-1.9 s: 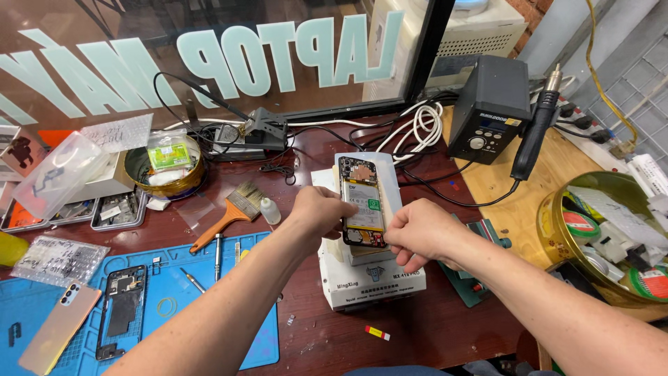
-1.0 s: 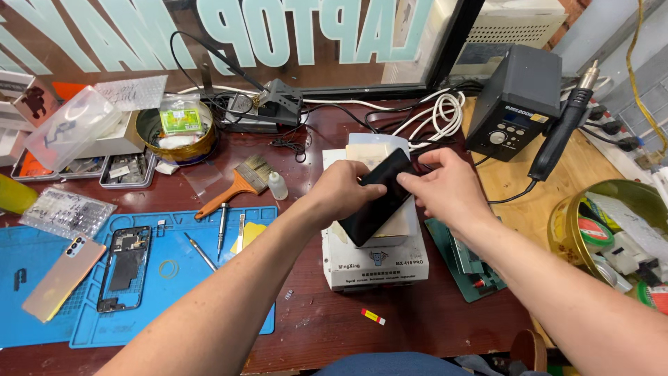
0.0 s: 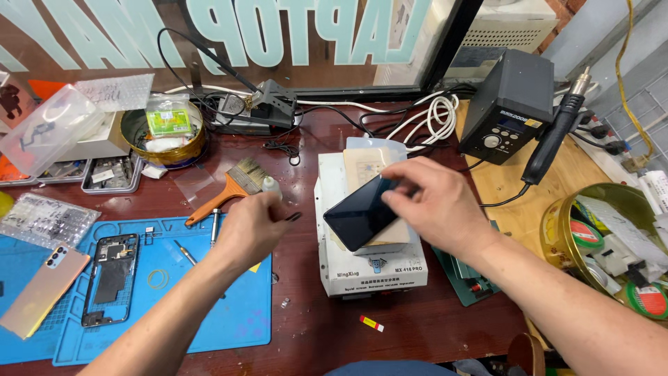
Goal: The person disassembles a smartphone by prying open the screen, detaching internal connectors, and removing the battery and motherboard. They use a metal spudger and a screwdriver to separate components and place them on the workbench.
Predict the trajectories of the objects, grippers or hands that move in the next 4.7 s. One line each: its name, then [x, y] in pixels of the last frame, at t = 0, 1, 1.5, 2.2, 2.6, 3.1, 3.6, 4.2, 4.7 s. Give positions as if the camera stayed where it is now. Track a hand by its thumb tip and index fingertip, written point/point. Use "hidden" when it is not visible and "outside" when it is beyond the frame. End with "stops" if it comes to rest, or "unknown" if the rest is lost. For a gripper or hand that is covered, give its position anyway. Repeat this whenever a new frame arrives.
phone chassis with battery: [363, 213] [381, 204] [374, 187] [369, 187] [373, 187] stops
black phone screen panel: [363, 212] [382, 203] [373, 193] [369, 192] [373, 191] stops
dark razor blade: [293, 217] [444, 159] [409, 175] [396, 172] [407, 161] [394, 163] [392, 166] [415, 141] [404, 163]
left hand: [285, 225]/[277, 223] [353, 209]/[341, 197] [351, 185]/[347, 180] [352, 176]/[347, 177] [352, 174]/[346, 174] [352, 173]/[345, 172] [353, 172]/[346, 173] [352, 162]/[344, 173] [353, 162]/[343, 173]
right hand: [390, 198]/[386, 177] [447, 169]/[445, 160] [409, 175]/[409, 169] [399, 175]/[399, 169] [411, 165]/[413, 160] [398, 166]/[401, 158] [398, 167]/[401, 162] [415, 144]/[415, 140] [407, 167]/[407, 162]

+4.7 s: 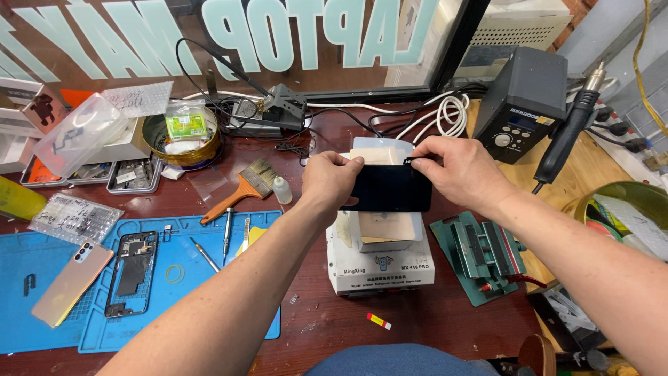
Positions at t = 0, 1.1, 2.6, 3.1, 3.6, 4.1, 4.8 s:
phone chassis with battery: [384, 185] [384, 185] [396, 195] [405, 197] [411, 199] stops
black phone screen panel: [384, 189] [384, 189] [400, 202] [409, 204] stops
dark razor blade: [412, 161] [411, 168] [415, 180] [411, 182] [414, 182] [444, 174] [427, 196]
left hand: [361, 160]/[353, 171] [364, 160]/[356, 172] [385, 186]/[333, 155] [394, 210]/[398, 199] [396, 210]/[403, 196] stops
right hand: [415, 164]/[416, 159] [415, 169]/[417, 165] [420, 190]/[424, 186] [415, 192]/[419, 186] [417, 191]/[419, 185] [443, 179]/[445, 170] [432, 199]/[434, 193]

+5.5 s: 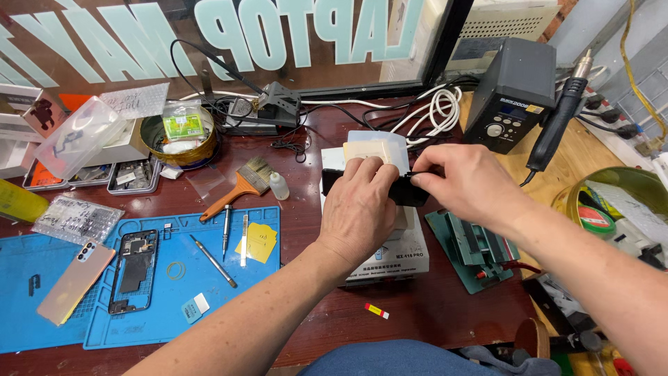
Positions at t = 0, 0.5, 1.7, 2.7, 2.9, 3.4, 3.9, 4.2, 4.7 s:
phone chassis with battery: [400, 184] [406, 181] [412, 183] [413, 184] [415, 182] [413, 187] [410, 176] [414, 112] [410, 116]
black phone screen panel: [403, 192] [408, 190] [414, 191] [416, 191] [419, 189] [417, 195] [416, 185] [422, 121] [414, 121]
dark razor blade: [412, 174] [413, 171] [415, 173] [441, 190] [441, 192] [435, 200] [435, 196] [469, 112] [437, 109]
left hand: [386, 201]/[393, 178] [393, 201]/[400, 181] [398, 198]/[398, 180] [398, 197]/[398, 181] [406, 195]/[401, 177] [407, 200]/[400, 185] [411, 183]/[397, 171] [411, 118]/[383, 122] [401, 130]/[398, 103]
right hand: [414, 179]/[418, 168] [412, 179]/[413, 175] [416, 182]/[417, 178] [442, 197]/[442, 190] [436, 199]/[439, 195] [435, 209]/[439, 202] [432, 202]/[432, 198] [470, 117]/[466, 112] [436, 111]/[433, 110]

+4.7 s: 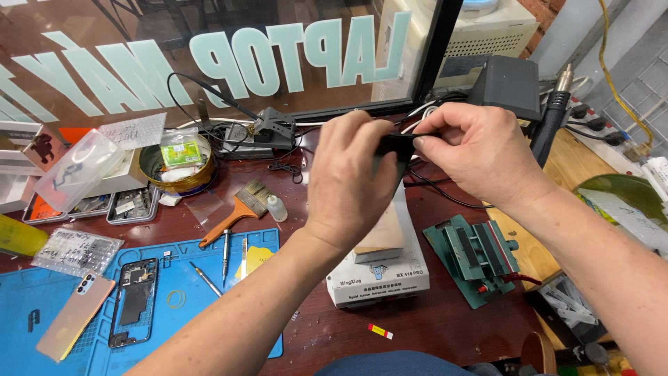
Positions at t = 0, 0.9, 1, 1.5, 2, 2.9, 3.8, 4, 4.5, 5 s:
phone chassis with battery: [392, 144] [396, 152] [395, 154] [364, 161] [344, 181] [336, 151] [308, 151] [307, 149] [312, 150] [327, 157]
black phone screen panel: [397, 148] [398, 147] [397, 149] [356, 158] [337, 204] [329, 175] hidden hidden hidden hidden
dark razor blade: [417, 136] [416, 139] [415, 144] [382, 223] [378, 229] stops
left hand: [385, 157]/[380, 133] [406, 168]/[387, 136] [406, 177]/[386, 145] [375, 171]/[337, 167] [349, 219]/[338, 183] [321, 141]/[321, 138] [256, 108]/[317, 107] [252, 103]/[317, 105] [250, 103]/[319, 107] [277, 98]/[333, 105]
right hand: [416, 138]/[415, 136] [412, 147]/[408, 140] [415, 153]/[412, 144] [385, 227]/[381, 214] [370, 209]/[365, 184] [352, 188]/[352, 174] [378, 176]/[366, 172] [375, 177]/[362, 174] [379, 172]/[366, 174] [355, 184]/[363, 130]

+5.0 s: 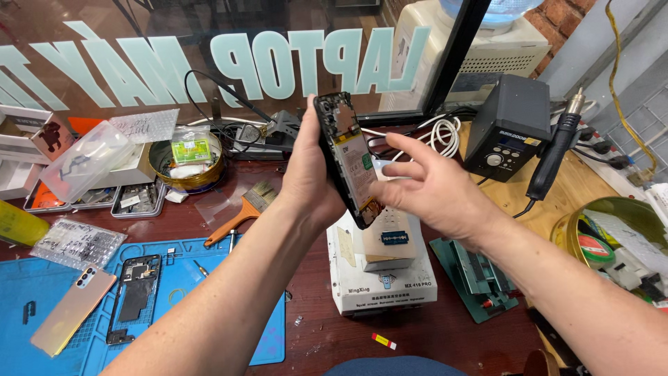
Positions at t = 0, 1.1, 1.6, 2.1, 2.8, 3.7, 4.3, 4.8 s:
phone chassis with battery: [350, 159] [379, 131] [359, 145] [361, 129] [369, 126] [367, 130] [371, 141] [327, 160]
black phone screen panel: hidden [349, 152] hidden hidden [326, 113] [325, 118] [374, 132] [413, 143]
left hand: [306, 98]/[359, 108] [363, 135]/[372, 132] [340, 134]/[365, 138] [343, 125]/[367, 126] [355, 125]/[376, 128] [354, 129]/[377, 132] [355, 135]/[386, 140] [312, 156]/[338, 157]
right hand: [377, 188]/[385, 135] [382, 177]/[378, 140] [401, 159]/[394, 145] [419, 168]/[412, 165] [426, 166]/[417, 166] [414, 175]/[408, 172] [415, 159]/[394, 168] [436, 158]/[418, 155]

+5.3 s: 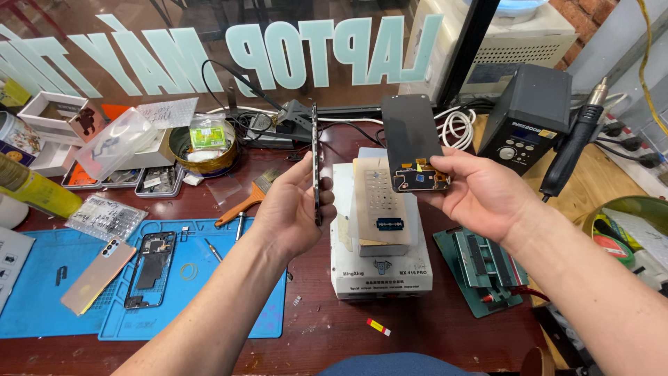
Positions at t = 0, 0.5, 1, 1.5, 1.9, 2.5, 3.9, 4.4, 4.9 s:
phone chassis with battery: [316, 164] [277, 180] [165, 199] [104, 243] [112, 236] [228, 208] [275, 217] [294, 212] [303, 210]
black phone screen panel: [414, 143] [412, 158] [299, 180] [236, 202] [232, 196] [222, 201] stops
tiny thin dark strip: hidden [366, 219] [366, 219] [366, 219] [366, 219] [366, 219] [401, 181] [403, 188] [388, 184]
left hand: [310, 152]/[320, 168] [269, 169]/[286, 181] [129, 188]/[182, 193] [70, 234]/[120, 229] [79, 225]/[128, 222] [202, 188]/[246, 200] [247, 196]/[296, 202] [264, 189]/[313, 198] [274, 185]/[323, 194]
right hand: [438, 156]/[421, 147] [435, 170]/[418, 163] [303, 191]/[294, 189] [230, 210]/[235, 205] [226, 203]/[233, 201] [366, 209]/[372, 201] [399, 186]/[399, 192] [403, 190]/[403, 199] [390, 188]/[393, 188]

